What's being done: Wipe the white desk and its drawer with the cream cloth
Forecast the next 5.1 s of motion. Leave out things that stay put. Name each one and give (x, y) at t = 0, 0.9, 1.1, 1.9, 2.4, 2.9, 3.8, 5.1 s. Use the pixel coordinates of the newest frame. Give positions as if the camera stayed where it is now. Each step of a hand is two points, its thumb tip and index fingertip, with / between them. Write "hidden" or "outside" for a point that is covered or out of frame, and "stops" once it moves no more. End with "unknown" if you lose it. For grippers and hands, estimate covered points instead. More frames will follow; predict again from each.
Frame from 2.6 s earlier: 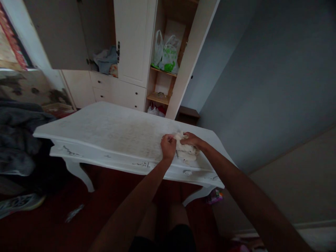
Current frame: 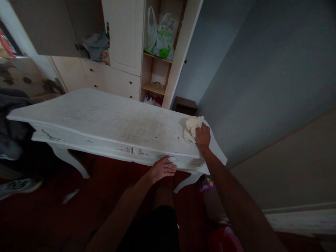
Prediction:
white desk drawer: (171, 160) (171, 164) (172, 168) (172, 185) (170, 194) (171, 196) (171, 199) (167, 196)
left hand: (168, 157)/(171, 162) (170, 165)/(173, 168) (171, 174)/(174, 178) (170, 213)/(172, 220) (174, 233)/(177, 236) (174, 238)/(175, 242) (175, 239)/(176, 242) (170, 239)/(174, 240)
right hand: (199, 129)/(200, 123) (198, 126)/(196, 124) (198, 126)/(196, 124) (198, 126)/(196, 124) (199, 126)/(197, 124) (198, 127)/(197, 124) (183, 136)/(195, 126) unknown

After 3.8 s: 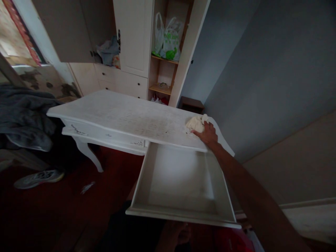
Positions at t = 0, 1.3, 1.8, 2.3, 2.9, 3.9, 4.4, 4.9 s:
cream cloth: (195, 125) hidden (171, 155) (153, 152) (154, 174) (149, 169) (146, 201) (193, 207)

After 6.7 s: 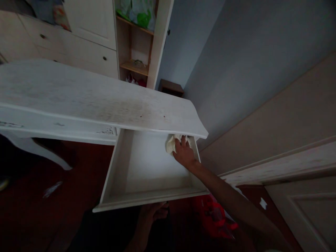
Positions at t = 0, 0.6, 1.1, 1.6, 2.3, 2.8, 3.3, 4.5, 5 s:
cream cloth: (174, 144) (156, 142) (146, 144) (138, 175) (117, 165) (138, 193) (180, 177) hidden (129, 154)
white desk drawer: (152, 168) (159, 166) (162, 167) (163, 165) (164, 168) (159, 165) (153, 167) (154, 168) (158, 167)
left hand: (164, 200)/(164, 202) (163, 201)/(165, 203) (164, 202)/(166, 203) (163, 203)/(166, 205) (164, 202)/(166, 204) (161, 202)/(163, 209) (163, 200)/(163, 206) stops
right hand: (174, 151)/(176, 139) (132, 143)/(137, 136) (126, 154)/(127, 152) (126, 188)/(124, 191) (121, 165)/(108, 152) (144, 196)/(133, 188) (187, 176)/(180, 173) unknown

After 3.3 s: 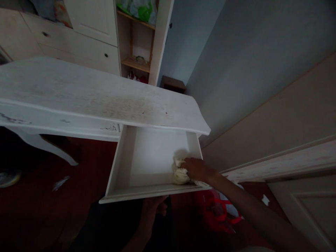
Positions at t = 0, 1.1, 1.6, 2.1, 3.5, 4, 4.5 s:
cream cloth: (182, 173) hidden (132, 150) (140, 173) (176, 141) (144, 140) (157, 128)
white desk drawer: (156, 162) (156, 164) (161, 162) stops

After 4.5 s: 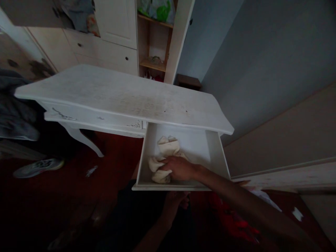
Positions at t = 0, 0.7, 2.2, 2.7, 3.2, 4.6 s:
cream cloth: (181, 125) (221, 94) (199, 109) stops
white desk drawer: (182, 158) (181, 159) (184, 156) (184, 155) (186, 150) (181, 132)
left hand: (187, 190)/(188, 194) (185, 190)/(187, 193) (182, 192)/(187, 197) (188, 187)/(192, 193) (185, 166)/(188, 174) (182, 128)/(182, 131)

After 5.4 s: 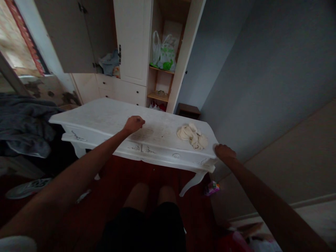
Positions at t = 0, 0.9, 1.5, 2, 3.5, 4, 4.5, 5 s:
cream cloth: (192, 136) (188, 134) (156, 164) (137, 157) (201, 166) (189, 165) (176, 163) (158, 162)
left hand: (144, 122)/(143, 126) (136, 122)/(137, 123) stops
right hand: (218, 147)/(217, 150) (184, 134)/(191, 132) (163, 166)/(159, 156) (143, 156)/(138, 152) (208, 172)/(205, 161) unknown

